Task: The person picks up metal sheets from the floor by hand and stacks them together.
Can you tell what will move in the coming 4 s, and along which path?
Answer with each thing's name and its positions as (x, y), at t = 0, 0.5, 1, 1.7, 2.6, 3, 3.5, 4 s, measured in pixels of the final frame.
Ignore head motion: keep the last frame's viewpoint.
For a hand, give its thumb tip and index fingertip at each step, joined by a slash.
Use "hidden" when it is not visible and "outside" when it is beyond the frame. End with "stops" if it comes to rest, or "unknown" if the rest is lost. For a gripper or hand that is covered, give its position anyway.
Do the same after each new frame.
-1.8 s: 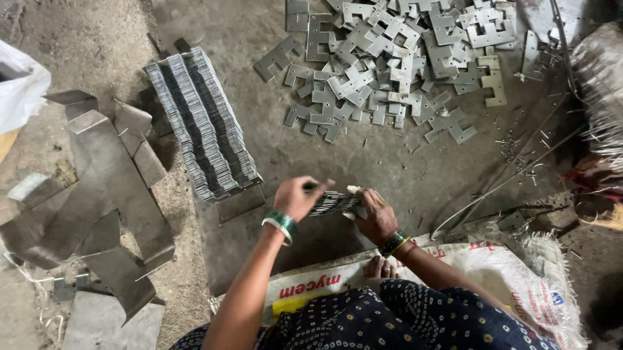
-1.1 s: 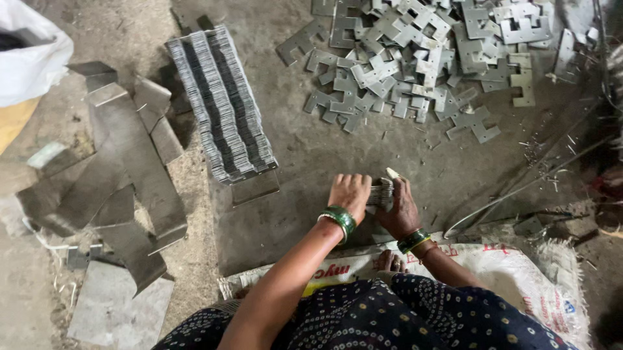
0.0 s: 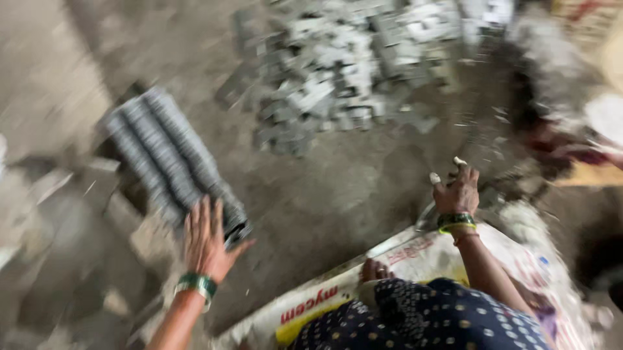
bent metal wire rod: (477, 164) (494, 150) (506, 56) (488, 18) (490, 36) (519, 56) (480, 47) (415, 79)
pile of loose E-shaped metal sheets: (341, 73) (341, 73) (341, 73) (341, 73) (341, 73) (341, 73) (341, 73) (335, 52)
left hand: (253, 240)/(217, 197) (249, 232)/(216, 198) (247, 227)/(217, 198) (231, 213)/(216, 195) (246, 225)/(218, 198) stops
right hand: (434, 179)/(457, 163) (456, 169)/(466, 172) (477, 96)/(497, 78) (469, 50)/(480, 44) (471, 95)/(483, 73) (498, 96)/(513, 81) (464, 82)/(473, 70) (402, 145)/(411, 127)

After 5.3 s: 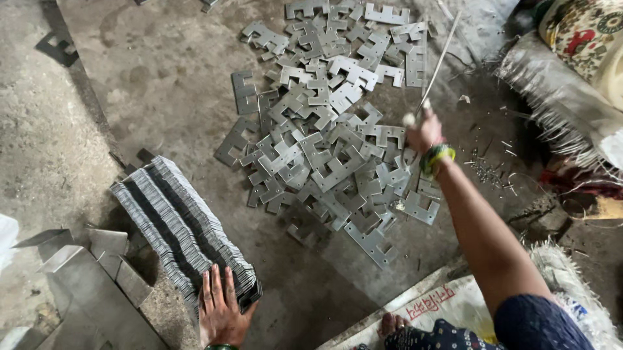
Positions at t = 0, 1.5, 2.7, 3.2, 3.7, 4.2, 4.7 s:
bent metal wire rod: (429, 89) (310, 138) (367, 193) (337, 206) (357, 186) (382, 194) (472, 184)
pile of loose E-shaped metal sheets: (331, 131) (326, 133) (341, 157) (348, 162) (339, 167) (354, 159) (358, 179)
left hand: (257, 298)/(226, 264) (257, 303)/(227, 267) (261, 306)/(227, 273) (263, 307)/(227, 274) (262, 306)/(226, 274) (262, 309)/(226, 276) (267, 314)/(231, 283)
right hand: (404, 119)/(418, 108) (349, 177)/(341, 155) (431, 229)/(420, 214) (408, 234)/(401, 221) (396, 217)/(393, 201) (454, 225)/(449, 209) (488, 236)/(495, 222)

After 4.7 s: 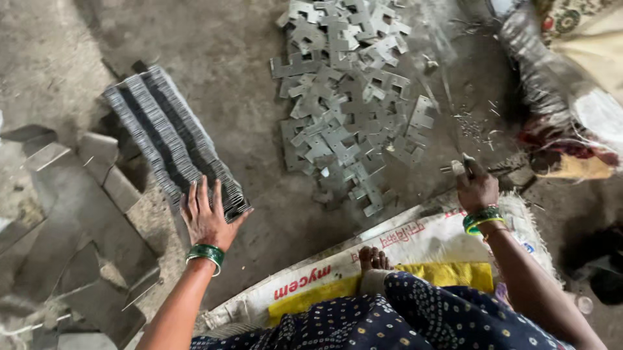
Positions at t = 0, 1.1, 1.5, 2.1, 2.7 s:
bent metal wire rod: (451, 119) (469, 111) stops
E-shaped metal sheet: (291, 144) (297, 144) (279, 147) (318, 175) (301, 188)
E-shaped metal sheet: (421, 116) (420, 106) (414, 115) (320, 181) (302, 190)
E-shaped metal sheet: hidden hidden hidden (370, 96) (318, 143)
left hand: (251, 212)/(220, 178) (297, 135)/(285, 136) (266, 141)/(269, 137) (317, 160)/(318, 163) (278, 168)/(300, 172)
right hand: (457, 168)/(465, 158) (420, 111)/(437, 103) (415, 112)/(422, 106) (355, 108)/(372, 87) (334, 149)/(337, 135)

